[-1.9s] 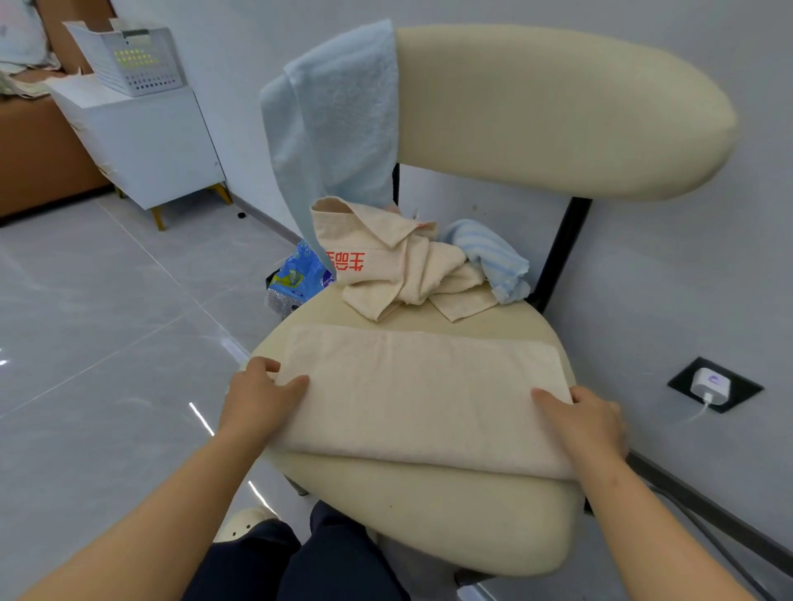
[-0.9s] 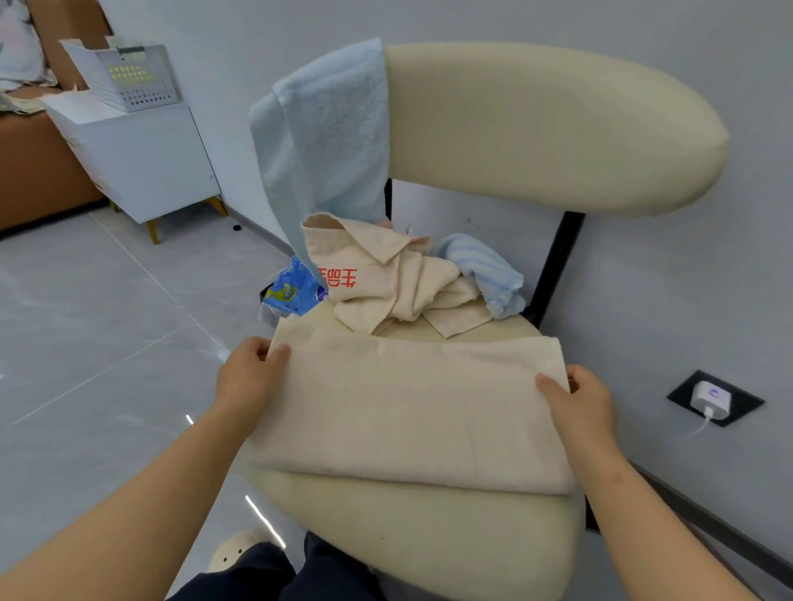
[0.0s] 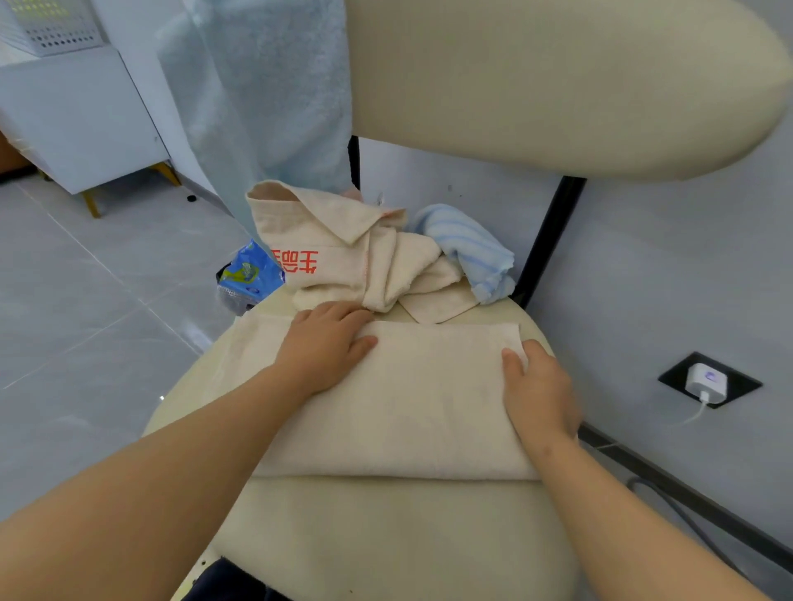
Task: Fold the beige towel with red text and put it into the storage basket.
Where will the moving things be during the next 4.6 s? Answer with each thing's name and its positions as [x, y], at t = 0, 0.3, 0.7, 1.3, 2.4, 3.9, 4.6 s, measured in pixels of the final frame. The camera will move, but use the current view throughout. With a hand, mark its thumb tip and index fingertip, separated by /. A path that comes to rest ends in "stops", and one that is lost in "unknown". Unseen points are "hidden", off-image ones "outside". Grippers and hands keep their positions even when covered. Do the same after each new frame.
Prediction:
beige towel: [384, 400] [380, 408] [359, 482] [428, 517] [406, 512] [435, 474] [423, 552]
left hand: [377, 333]/[373, 310] [353, 351]/[342, 351] [321, 381]/[308, 378] [377, 456]/[339, 459] [320, 469]/[318, 458] [275, 419]/[266, 324] [321, 393]/[324, 391]
right hand: [514, 346]/[518, 359] [512, 357]/[525, 341] [458, 450]/[471, 416] [485, 452]/[522, 440] [479, 466]/[475, 475] [572, 407]/[592, 379] [552, 377]/[547, 406]

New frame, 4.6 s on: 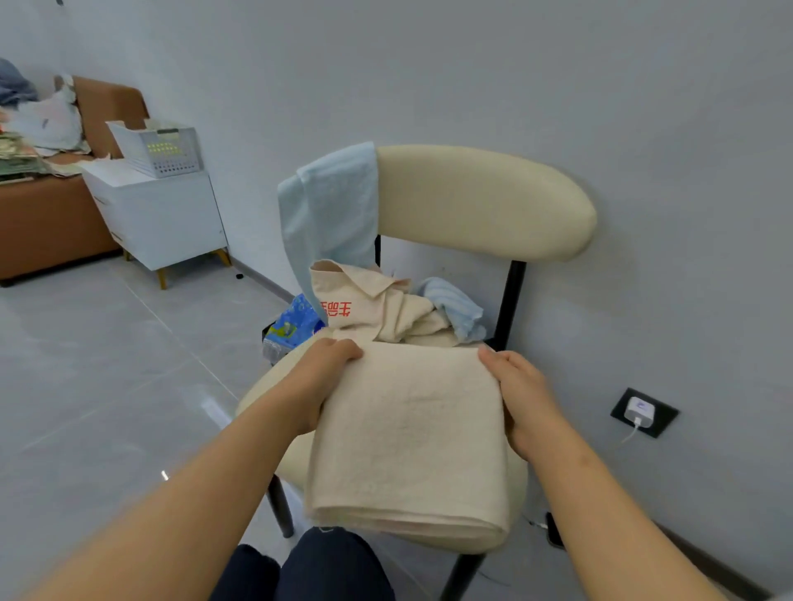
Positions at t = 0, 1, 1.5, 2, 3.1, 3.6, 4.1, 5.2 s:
beige towel: [411, 436] [403, 438] [401, 450] [387, 462] [246, 242] [64, 190] [59, 152] [119, 114]
left hand: [364, 349]/[364, 354] [377, 429]/[355, 426] [374, 441]/[347, 430] [342, 425]/[340, 442] [156, 137]/[161, 169] outside outside [77, 65]/[81, 76]
right hand: [475, 348]/[475, 364] [426, 424]/[447, 401] [427, 447]/[438, 447] [416, 443]/[427, 450] [267, 148]/[279, 154] [53, 110]/[76, 123] [49, 93]/[64, 100] [112, 81]/[124, 88]

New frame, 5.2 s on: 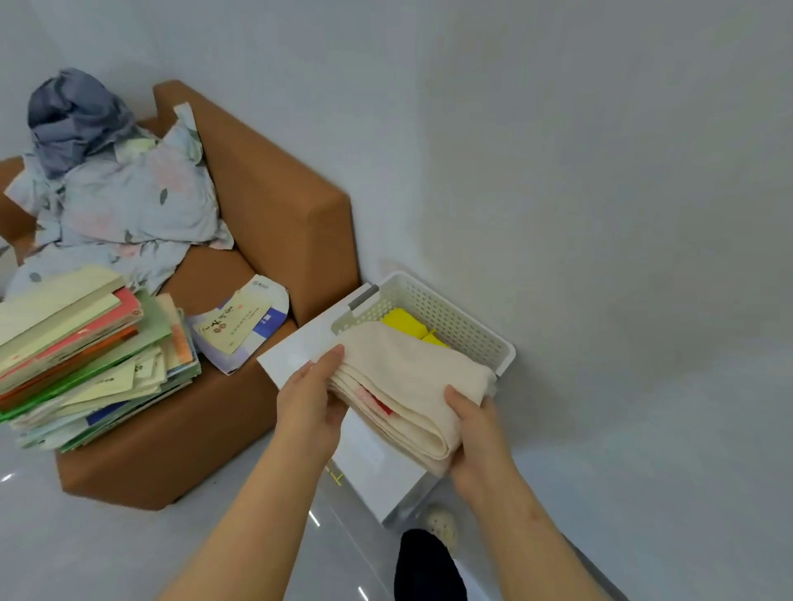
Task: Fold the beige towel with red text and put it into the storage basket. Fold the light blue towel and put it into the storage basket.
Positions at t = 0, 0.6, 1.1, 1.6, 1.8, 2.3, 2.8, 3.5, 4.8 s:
beige towel: [404, 390] [409, 343] [434, 397] [439, 409] [441, 401] [435, 409] [435, 409] [435, 409] hidden
left hand: [347, 351]/[342, 352] [398, 301]/[395, 294] [416, 341]/[416, 338] [424, 355]/[420, 351] [416, 357]/[421, 332] [420, 372]/[439, 347] [393, 388]/[429, 361] [460, 325]/[468, 313] outside
right hand: [437, 388]/[444, 371] [475, 314]/[446, 325] [458, 371]/[462, 374] [454, 392]/[447, 385] [452, 380]/[486, 363] [441, 394]/[459, 365] [442, 404]/[449, 367] [476, 338]/[490, 323] unknown

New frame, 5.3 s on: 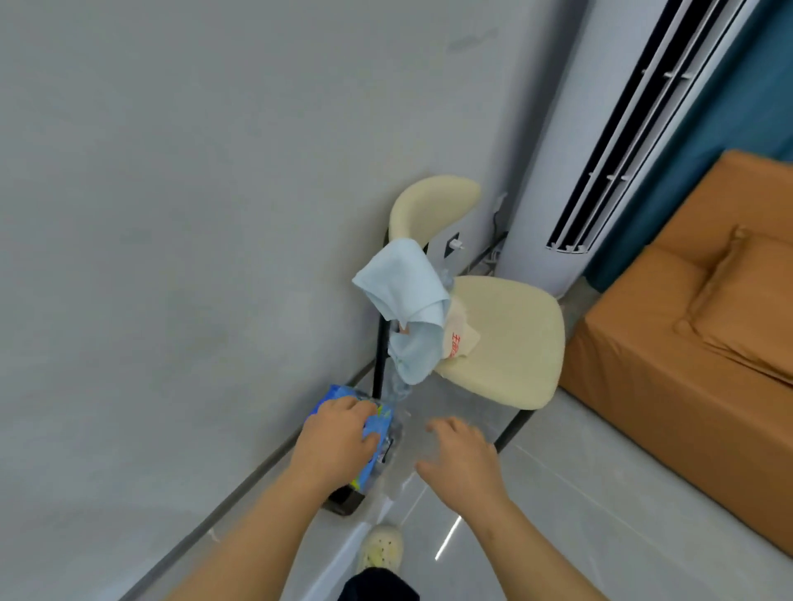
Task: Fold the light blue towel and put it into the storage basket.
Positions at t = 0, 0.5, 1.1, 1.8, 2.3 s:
light blue towel with striped end: [408, 305] [408, 305] [399, 304] [438, 291] [492, 277]
left hand: [375, 424]/[377, 400] [435, 271]/[428, 261] [442, 290]/[423, 271] [481, 248]/[477, 244] [517, 233]/[513, 226]
right hand: [418, 447]/[421, 416] [470, 311]/[467, 299] [492, 284]/[477, 276] [484, 261]/[480, 255] [527, 208]/[516, 214]

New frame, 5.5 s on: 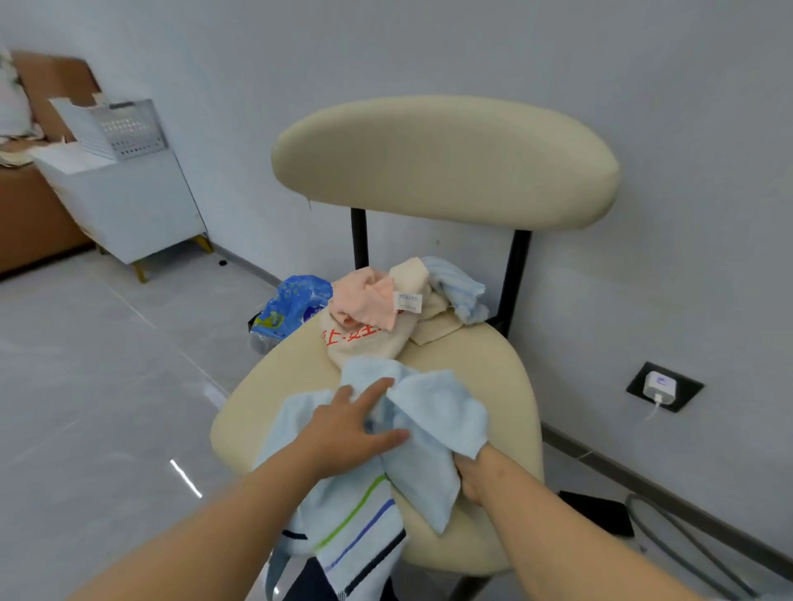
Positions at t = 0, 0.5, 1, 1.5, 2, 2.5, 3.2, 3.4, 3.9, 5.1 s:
light blue towel with striped end: [378, 459] [367, 450] [354, 459] [397, 451] [392, 462] [377, 459] [362, 438] [370, 441] [373, 437] [399, 444]
left hand: [409, 432]/[390, 378] [376, 397]/[382, 397] [366, 398]/[376, 417] [386, 415]/[390, 402] [385, 392]/[391, 397] [364, 390]/[370, 383] [308, 364]/[317, 360] [337, 405]/[340, 397] [308, 394]/[291, 369] [360, 360]/[344, 387]

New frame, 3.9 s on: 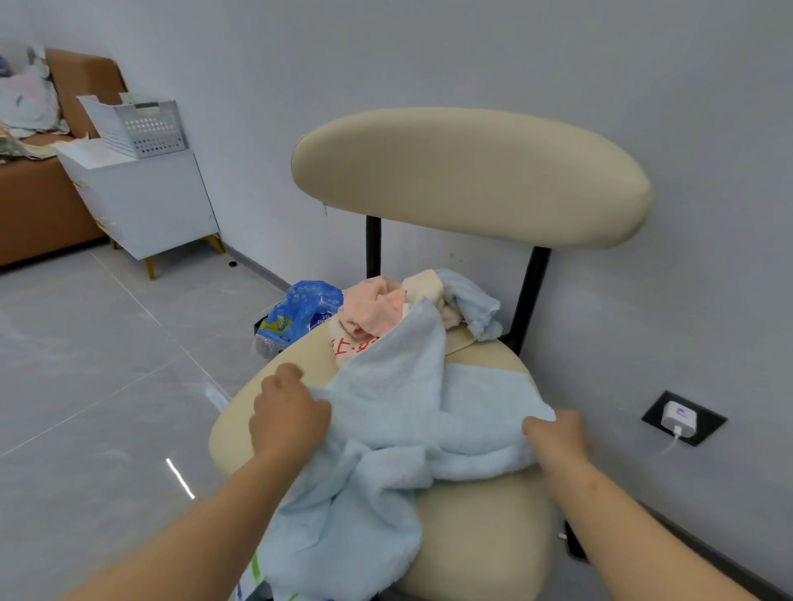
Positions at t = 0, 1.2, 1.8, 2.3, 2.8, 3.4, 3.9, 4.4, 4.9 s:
light blue towel with striped end: [378, 456] [405, 466] [385, 378] [386, 411] [377, 422] [380, 433] [390, 443] [406, 430] [409, 435]
left hand: [313, 406]/[297, 379] [369, 374]/[351, 401] [379, 336]/[371, 278] [359, 415]/[349, 381] [316, 395]/[320, 384] [318, 428]/[334, 416] [334, 463]/[331, 405] [357, 456]/[340, 408] [363, 497]/[306, 434]
right hand: [518, 426]/[538, 421] [475, 418]/[483, 429] [434, 326]/[457, 270] [416, 428]/[420, 390] [437, 430]/[432, 434] [459, 452]/[452, 451] [420, 489]/[426, 444] [427, 466]/[452, 427] [425, 533]/[470, 465]

